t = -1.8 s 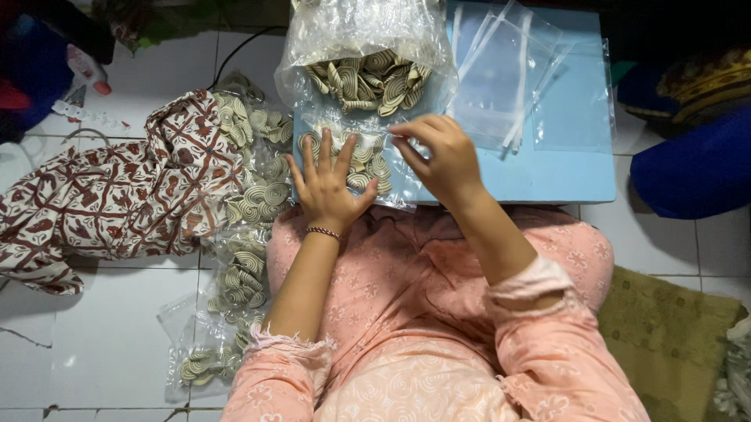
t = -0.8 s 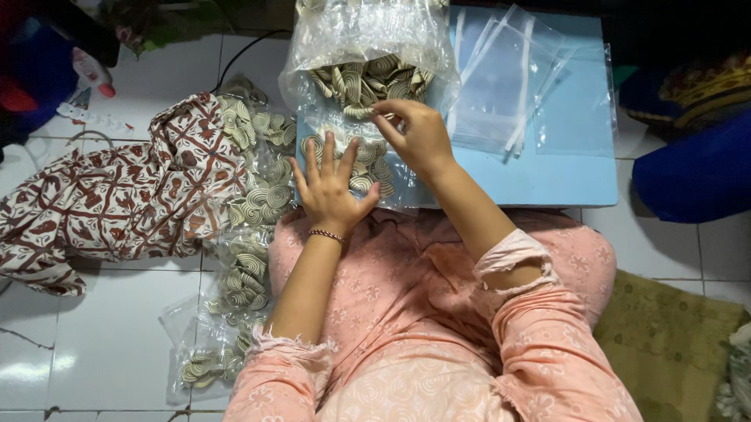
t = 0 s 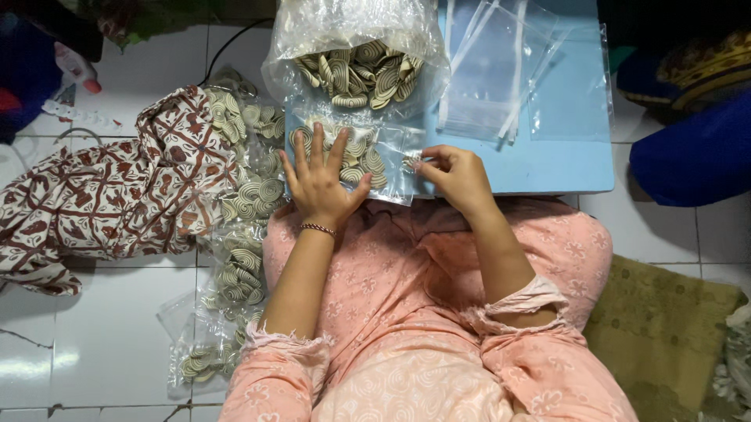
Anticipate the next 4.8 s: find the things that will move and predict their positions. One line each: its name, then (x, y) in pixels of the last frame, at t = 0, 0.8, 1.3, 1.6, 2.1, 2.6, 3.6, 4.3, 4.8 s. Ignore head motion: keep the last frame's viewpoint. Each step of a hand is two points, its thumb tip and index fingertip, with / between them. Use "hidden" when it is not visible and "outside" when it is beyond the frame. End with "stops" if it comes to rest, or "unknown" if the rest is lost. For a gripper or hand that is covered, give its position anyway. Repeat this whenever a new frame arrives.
striped spiral cracker: hidden hidden hidden hidden hidden (351, 76) (418, 165) (388, 165) hidden
left hand: (372, 173)/(345, 130) (373, 173)/(345, 129) (373, 173)/(345, 129) (373, 175)/(345, 129) (380, 178)/(346, 130) (383, 185)/(344, 129) stops
right hand: (418, 167)/(422, 157) (400, 157)/(405, 153) (393, 162)/(384, 143) (423, 141)/(424, 137) (318, 56)/(335, 69) (331, 73)/(333, 73) (434, 154)/(439, 150) (400, 172)/(408, 157) (398, 161)/(405, 154)

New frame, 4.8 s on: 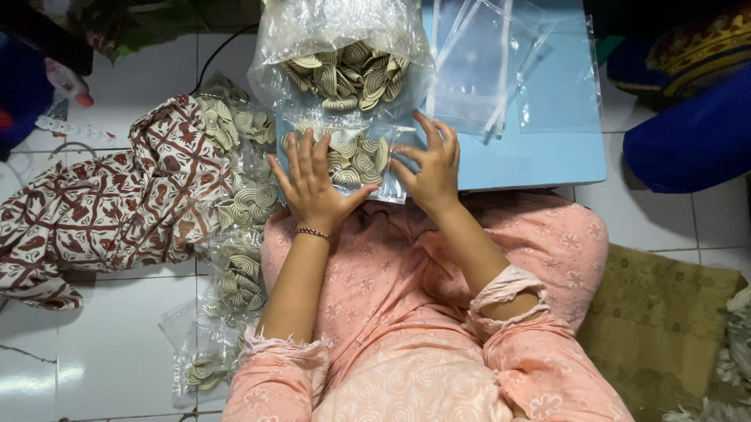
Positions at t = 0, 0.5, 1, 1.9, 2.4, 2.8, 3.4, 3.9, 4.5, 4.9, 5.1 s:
small clear bag of spiral crackers: (346, 158) (348, 158) (347, 157) (390, 230) (373, 206) (373, 207) (374, 198) (375, 199) (374, 208) stops
left hand: (378, 184)/(328, 134) (367, 183)/(330, 137) (380, 205)/(356, 147) (387, 218)/(384, 204) (374, 160)/(369, 139) (366, 156)/(357, 135) (348, 148)/(351, 142) (345, 141)/(356, 140) (365, 154)/(365, 154) (379, 166)/(377, 161) (377, 165)/(375, 162)
right hand: (389, 160)/(396, 154) (422, 147)/(418, 136) (394, 160)/(392, 146) (414, 197)/(405, 181) (392, 160)/(396, 157) (390, 167)/(392, 163) (399, 155)/(401, 153) (403, 153)/(404, 155) (389, 167)/(388, 161) stops

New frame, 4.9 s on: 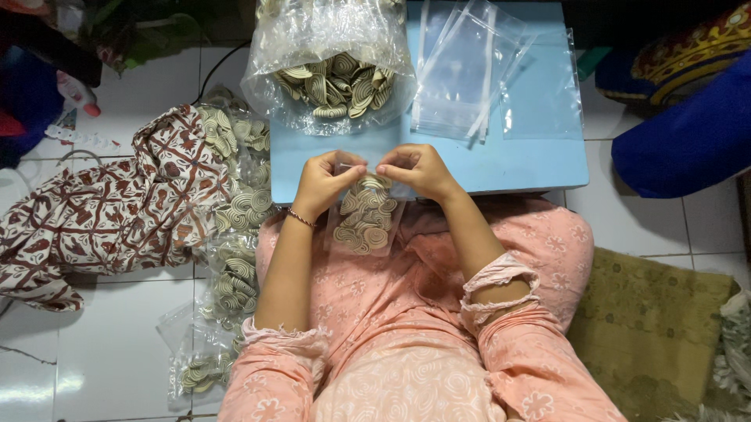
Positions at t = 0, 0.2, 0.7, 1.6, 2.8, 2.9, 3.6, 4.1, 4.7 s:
small clear bag of spiral crackers: (366, 211) (366, 211) (365, 212) (363, 208) (261, 168) (256, 163) (239, 167) stops
left hand: (367, 170)/(365, 164) (364, 168)/(363, 166) (370, 173)/(364, 167) (357, 162)/(349, 147) (199, 191)/(191, 193) (206, 192)/(187, 202) (364, 163)/(368, 149) (369, 159)/(367, 149) (368, 158)/(366, 152)
right hand: (378, 171)/(376, 166) (377, 172)/(376, 166) (376, 173)/(376, 168) (379, 164)/(380, 163) (394, 145)/(391, 152) (394, 145)/(391, 151) (405, 140)/(402, 149) (426, 134)/(425, 138) (440, 120)/(437, 108)

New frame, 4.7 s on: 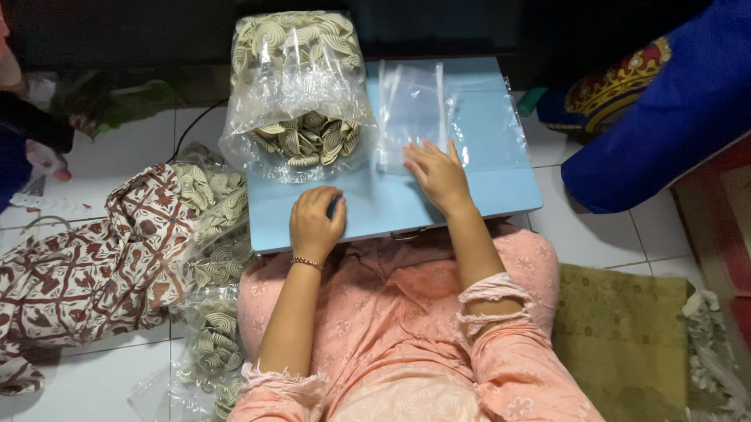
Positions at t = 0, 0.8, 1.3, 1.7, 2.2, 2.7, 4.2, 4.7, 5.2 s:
empty clear zip bag: (415, 120) (391, 238) (501, 101) (413, 119) stops
empty clear zip bag: (489, 125) (489, 125) (489, 125) (489, 125) (489, 125) (532, 112) (343, 222) (309, 212) (313, 214)
left hand: (342, 200)/(340, 195) (331, 211)/(328, 183) (338, 206)/(332, 186) (341, 201)/(332, 187) (340, 199)/(332, 190) (339, 199)/(330, 189) (302, 216)/(313, 192) (346, 256)/(306, 210) (359, 221)/(334, 182)
right hand: (405, 162)/(401, 151) (436, 223)/(426, 223) (545, 166)/(554, 153) (412, 160)/(401, 159) (455, 146)/(472, 127) (537, 151)/(552, 140) (392, 177)/(366, 186) (369, 188)/(366, 169) (359, 191)/(357, 174)

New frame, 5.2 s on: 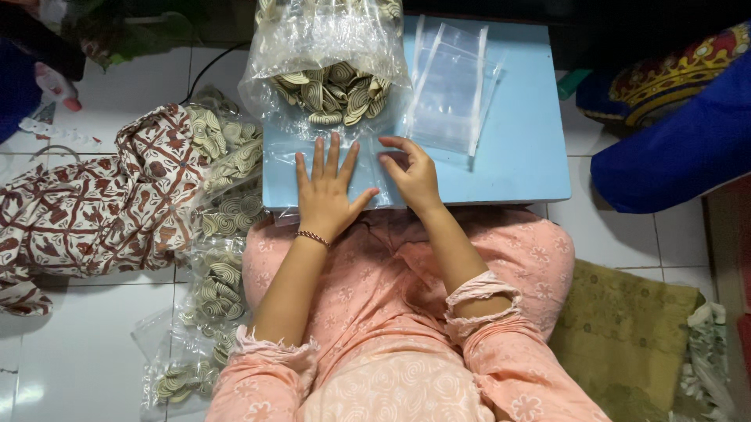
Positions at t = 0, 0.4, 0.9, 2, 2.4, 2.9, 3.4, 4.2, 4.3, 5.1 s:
left hand: (378, 190)/(356, 144) (379, 190)/(357, 148) (384, 186)/(364, 167) (370, 180)/(366, 177) (369, 180)/(363, 181) (372, 181)/(365, 182) (368, 174)/(363, 178) (374, 175)/(367, 177) (377, 178)/(366, 178) (357, 184)/(352, 157)
right hand: (382, 158)/(383, 139) (378, 163)/(379, 136) (377, 167)/(376, 152) (370, 171)/(375, 168) (368, 166)/(377, 169) (370, 170)/(376, 175) (369, 163)/(376, 173) (374, 159)/(378, 174) (369, 155)/(379, 177) (397, 159)/(393, 161)

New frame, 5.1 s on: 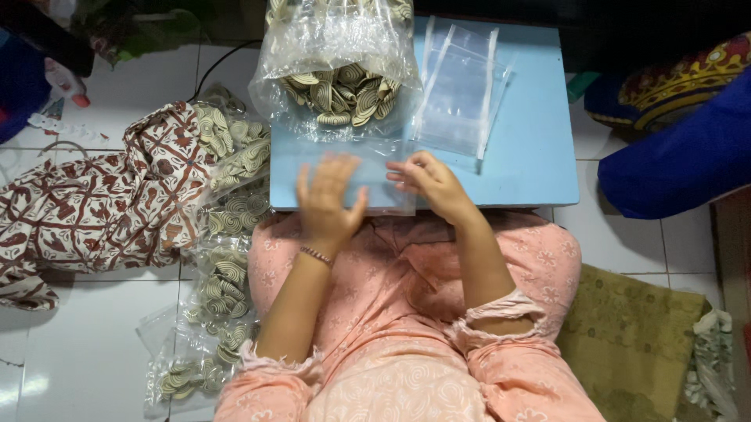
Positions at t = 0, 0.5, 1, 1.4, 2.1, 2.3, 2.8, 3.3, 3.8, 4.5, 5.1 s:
empty clear zip bag: (354, 179) (352, 173) (338, 190) (332, 198) (337, 186) (341, 182) (328, 189) (326, 175) (327, 175) (332, 176) (330, 182)
left hand: (365, 188)/(361, 161) (314, 189)/(301, 171) (341, 231)/(312, 169) (354, 255)/(339, 175) (366, 238)/(309, 168) (349, 262)/(358, 170) (343, 235)/(352, 164) (347, 217)/(354, 149) (337, 219)/(306, 155) (342, 215)/(317, 156) (342, 212)/(317, 158)
right hand: (406, 164)/(401, 166) (420, 178)/(420, 182) (369, 256)/(349, 227) (355, 279)/(335, 239) (353, 259)/(333, 224) (361, 255)/(340, 231) (356, 240)/(344, 211) (375, 168)/(359, 177) (380, 164)/(363, 174) (398, 160)/(388, 163) (321, 111)/(317, 103)

